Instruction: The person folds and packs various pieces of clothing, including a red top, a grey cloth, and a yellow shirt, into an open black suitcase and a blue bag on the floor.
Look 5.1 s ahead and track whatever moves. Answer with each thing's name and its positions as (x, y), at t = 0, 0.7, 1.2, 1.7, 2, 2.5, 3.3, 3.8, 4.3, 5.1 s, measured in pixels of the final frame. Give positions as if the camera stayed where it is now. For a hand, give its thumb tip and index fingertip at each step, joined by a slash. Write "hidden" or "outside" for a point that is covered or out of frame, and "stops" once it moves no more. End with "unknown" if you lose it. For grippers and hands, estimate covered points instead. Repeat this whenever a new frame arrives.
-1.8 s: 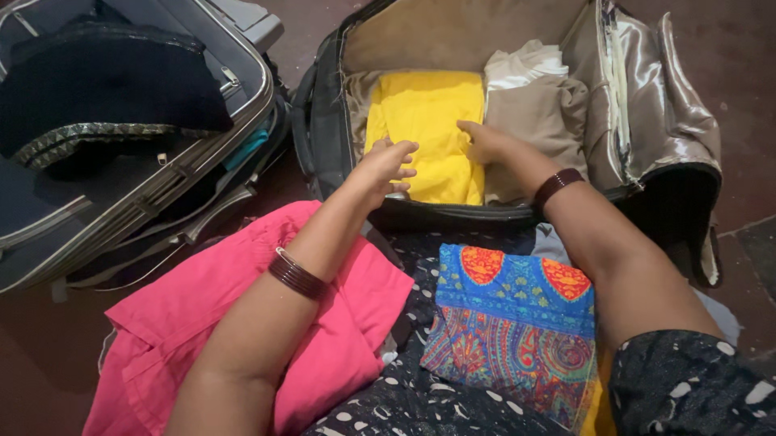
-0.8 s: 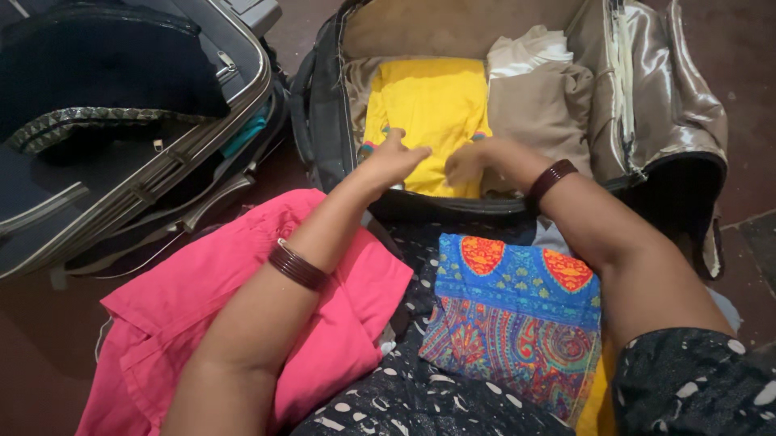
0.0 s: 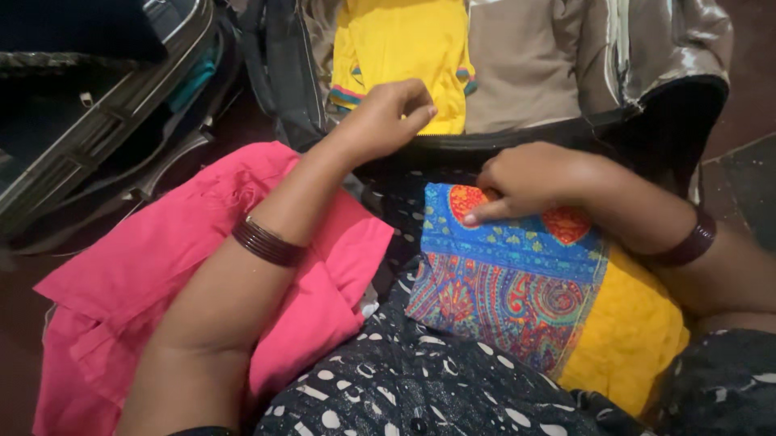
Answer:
yellow cloth with blue paisley border: (552, 291) (523, 187) (416, 72) (432, 40) (428, 53) (436, 69) (429, 68) (425, 69) stops
left hand: (434, 111)/(427, 107) (393, 63)/(486, 87) (370, 45)/(404, 54) (390, 82)/(371, 55) (403, 140)/(387, 110) (366, 177)/(368, 111) (383, 172)/(377, 157) (391, 168)/(380, 157) (398, 162)/(394, 145) (476, 154)/(478, 132)
right hand: (474, 223)/(504, 203) (560, 45)/(551, 30) (459, 0)/(428, 2) (475, 2)/outside (456, 35)/(480, 6) (467, 72)/(491, 7) (456, 101)/(469, 45) (432, 140)/(411, 90) (470, 83)/(477, 67) (602, 265)/(640, 214)

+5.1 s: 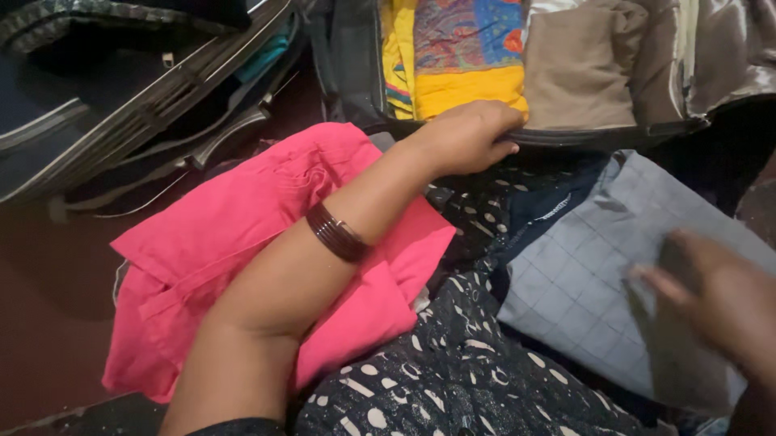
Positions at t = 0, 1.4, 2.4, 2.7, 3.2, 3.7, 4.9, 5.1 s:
grey checked cloth: (624, 279) (720, 217) (461, 77) (472, 65) (512, 13) (497, 44) (475, 82) (473, 83)
left hand: (515, 150)/(519, 127) (535, 122)/(530, 141) (383, 28)/(460, 13) outside (436, 7)/outside (429, 42)/(431, 39) (408, 119)/(405, 113) (409, 128)/(407, 123)
right hand: (633, 275)/(678, 226) (717, 238)/(715, 200) (606, 38)/(534, 48) (557, 31)/(539, 39) outside (536, 40)/(539, 37) (508, 103)/(535, 100) (517, 113)/(537, 114)

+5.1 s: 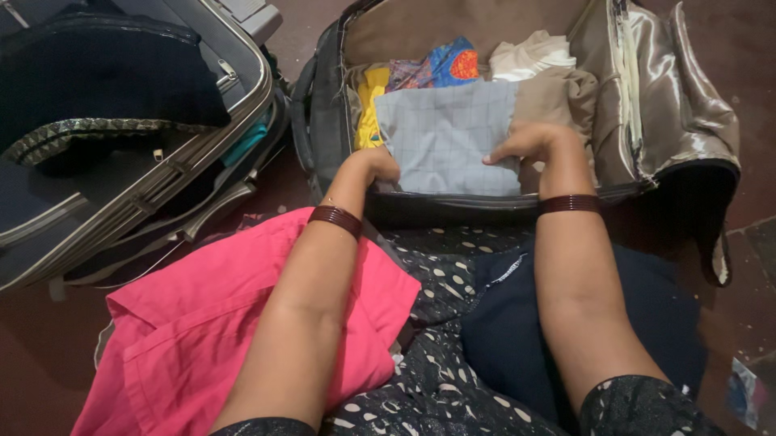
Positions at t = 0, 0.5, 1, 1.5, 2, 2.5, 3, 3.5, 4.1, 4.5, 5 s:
left hand: (391, 178)/(390, 174) (386, 188)/(387, 165) (406, 145)/(405, 85) (400, 165)/(422, 128) (407, 197)/(413, 134) (416, 174)/(410, 114) (412, 181)/(407, 115) (405, 177)/(409, 124) (421, 176)/(413, 156) (303, 324)/(290, 204) (275, 396)/(287, 322)
right hand: (489, 161)/(508, 160) (487, 169)/(501, 167) (474, 128)/(509, 68) (466, 202)/(458, 119) (460, 199)/(459, 117) (449, 145)/(478, 100) (449, 154)/(473, 101) (444, 138)/(468, 91) (445, 187)/(441, 124) (442, 173)/(443, 126) (438, 159)/(443, 131)

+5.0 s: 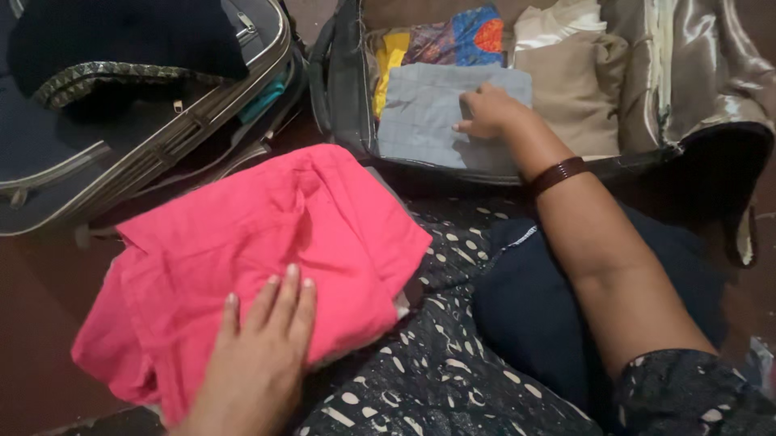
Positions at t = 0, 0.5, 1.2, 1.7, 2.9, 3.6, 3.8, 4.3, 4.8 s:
pink-red top: (257, 276) (400, 54) (463, 95) (427, 114) (423, 48) (463, 95) (460, 98) (470, 98) (473, 89)
left hand: (289, 348)/(302, 278) outside (389, 68)/(451, 53) (407, 90)/(438, 66) (394, 48)/(398, 43) (384, 60)/(411, 50) (363, 50)/(410, 33) (359, 59)/(409, 55) (409, 52)/(425, 63)
right hand: (457, 130)/(463, 101) (504, 37)/(457, 72) (529, 23)/(533, 8) (429, 94)/(461, 8) (490, 96)/(492, 68) (540, 31)/(517, 21) (538, 33)/(512, 28) (611, 26)/(570, 13) (527, 76)/(526, 47)

